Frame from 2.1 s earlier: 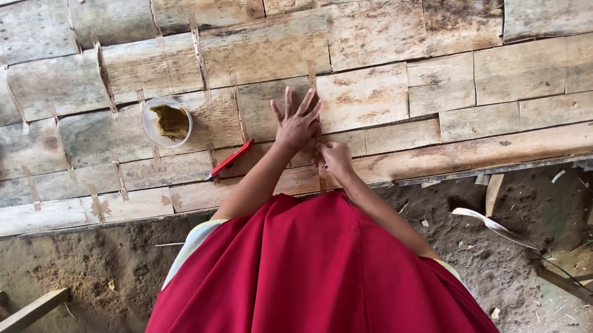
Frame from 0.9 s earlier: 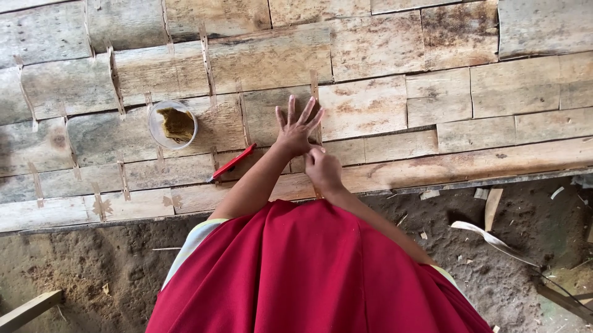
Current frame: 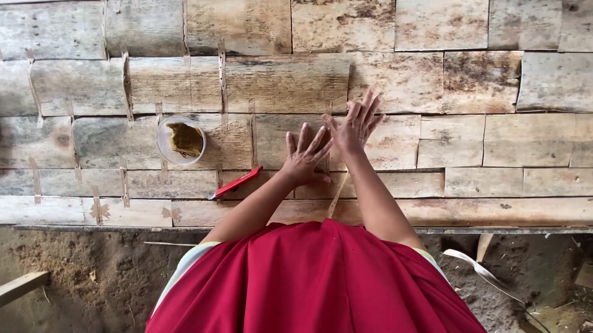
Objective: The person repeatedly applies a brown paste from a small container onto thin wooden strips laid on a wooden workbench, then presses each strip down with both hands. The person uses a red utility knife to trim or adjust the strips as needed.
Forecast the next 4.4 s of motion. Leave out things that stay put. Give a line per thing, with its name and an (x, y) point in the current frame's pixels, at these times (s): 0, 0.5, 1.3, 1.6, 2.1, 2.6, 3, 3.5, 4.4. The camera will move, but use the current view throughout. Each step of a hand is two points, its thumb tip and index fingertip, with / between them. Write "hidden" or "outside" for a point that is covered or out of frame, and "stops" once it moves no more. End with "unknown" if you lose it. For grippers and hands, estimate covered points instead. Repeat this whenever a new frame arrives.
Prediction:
perforated brown tape strip: (340, 190) (341, 190) (341, 210) (342, 217) (348, 209) (245, 170) (223, 137) (243, 139) (108, 162)
left hand: (329, 184)/(334, 141) (329, 183)/(334, 140) (327, 189)/(329, 133) (333, 171)/(333, 135) (348, 184)/(342, 148) (164, 137)/(159, 132) (152, 143)/(150, 139) (158, 139)/(160, 139) (93, 139)/(86, 117)
right hand: (321, 114)/(352, 102) (320, 114)/(352, 99) (321, 169)/(343, 147) (334, 178)/(341, 168) (373, 176)/(346, 163) (270, 189)/(271, 181) (245, 133)/(236, 107) (171, 169)/(170, 139) (115, 165)/(120, 167)

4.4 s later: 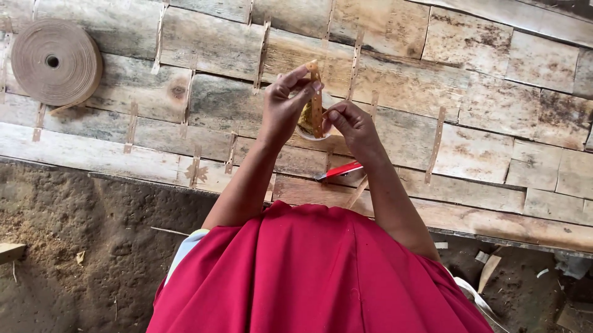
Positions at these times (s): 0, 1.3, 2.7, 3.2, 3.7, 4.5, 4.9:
perforated brown tape strip: (318, 111) (361, 183) (408, 204) (397, 199) (397, 200) (394, 214) (392, 214)
left hand: (319, 85)/(315, 64) (309, 128)/(318, 102) (417, 166)/(413, 161) (400, 161)/(398, 158) (398, 158)/(398, 148) (406, 181)/(411, 163) (401, 194)/(409, 164)
right hand: (330, 115)/(325, 119) (345, 124)/(343, 130) (406, 200)/(401, 204) (394, 196)/(389, 199) (395, 196)/(390, 200) (388, 196)/(385, 201) (390, 195)/(388, 203)

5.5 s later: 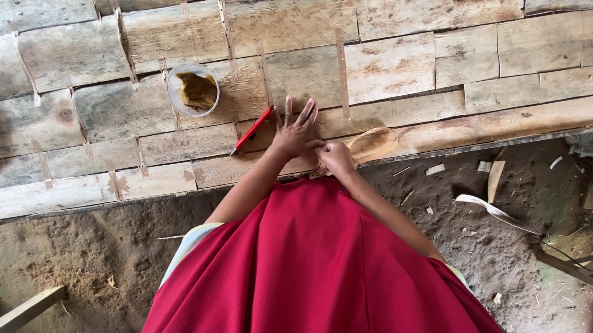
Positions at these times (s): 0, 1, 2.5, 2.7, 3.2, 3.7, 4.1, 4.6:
perforated brown tape strip: (361, 138) (380, 141) (388, 149) (382, 150) (301, 126) (255, 150) (206, 123) (202, 83)
left hand: (322, 147)/(317, 107) (321, 149)/(311, 102) (315, 162)/(317, 107) (308, 154)/(314, 105) (203, 136)/(192, 122) (209, 145)/(202, 134) (211, 146)/(214, 143) (177, 124)/(183, 113)
right hand: (315, 153)/(315, 158) (318, 122)/(334, 100) (316, 153)/(331, 128) (322, 128)/(321, 118) (221, 114)/(222, 107) (179, 112)/(177, 103) (203, 89)/(206, 79) (228, 43)/(229, 37)

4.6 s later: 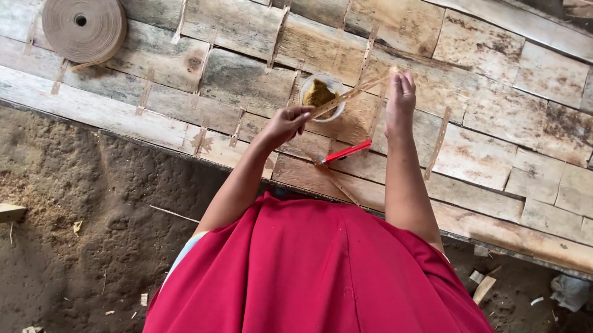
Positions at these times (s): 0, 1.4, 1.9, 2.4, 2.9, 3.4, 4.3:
perforated brown tape strip: (350, 95) (298, 111) (322, 162) (266, 163) (267, 164) (270, 169) (271, 174)
left hand: (308, 116)/(313, 110) (289, 134)/(292, 107) (299, 172)/(319, 163) (250, 121)/(251, 119) (268, 153)/(271, 152) (276, 143)/(277, 137) (279, 143)/(277, 137)
right hand: (396, 77)/(394, 73) (327, 108)/(329, 103) (319, 166)/(324, 148) (262, 216)/(263, 208) (252, 177)/(268, 152) (268, 183)/(268, 181) (262, 188)/(260, 189)

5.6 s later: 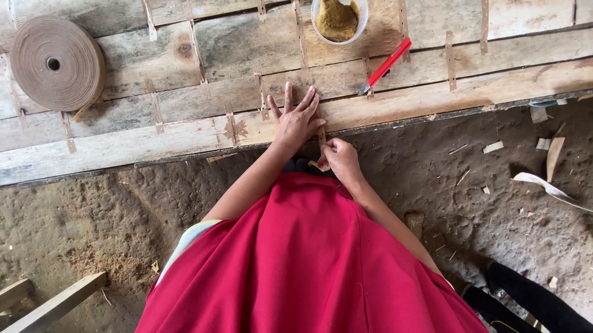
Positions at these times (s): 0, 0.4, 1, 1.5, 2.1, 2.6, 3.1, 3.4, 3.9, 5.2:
clear plastic tub with brown sponge: (339, 18) (339, 18) (339, 18) (339, 18) (339, 18) (339, 18) (339, 18) (336, 19) (450, 47) (482, 40)
perforated brown tape strip: (322, 141) (324, 144) (346, 138) (359, 134) (357, 125) (347, 169) (349, 153) (374, 124) (449, 99) (476, 44)
left hand: (324, 122)/(317, 95) (325, 134)/(317, 95) (321, 134)/(316, 95) (320, 136)/(307, 90) (322, 135)/(310, 91) (321, 132)/(316, 96) (329, 83)/(317, 57) (320, 41)/(310, 27) (429, 64)/(421, 40) (465, 53)/(458, 66)
right hand: (317, 149)/(318, 150) (319, 143)/(320, 146) (349, 111)/(349, 117) (312, 109)/(337, 81) (312, 86)/(340, 63) (318, 115)/(340, 85) (350, 107)/(354, 100) (382, 99)/(380, 99) (473, 72)/(470, 72) (566, 18)/outside

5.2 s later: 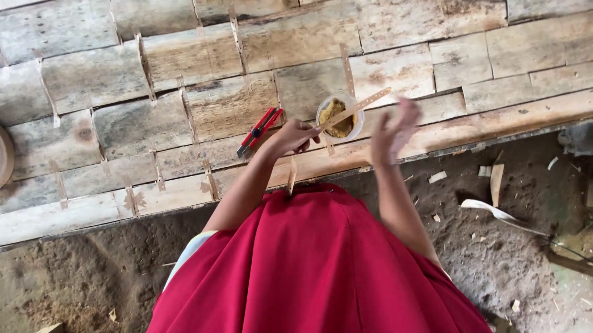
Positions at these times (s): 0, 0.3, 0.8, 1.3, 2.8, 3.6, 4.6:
perforated brown tape strip: (329, 123) (347, 111) (299, 131) (337, 109) (304, 24) (300, 22) (304, 35)
left hand: (321, 131)/(319, 141) (319, 130)/(318, 137) (326, 92)/(326, 108) (348, 73)/(354, 67) outside outside outside
right hand: (391, 105)/(406, 96) (322, 144)/(325, 116) (322, 137)/(327, 120) (362, 100)/(362, 91) (299, 14)/(298, 20) (295, 13)/(296, 19) (294, 17)/(296, 21)

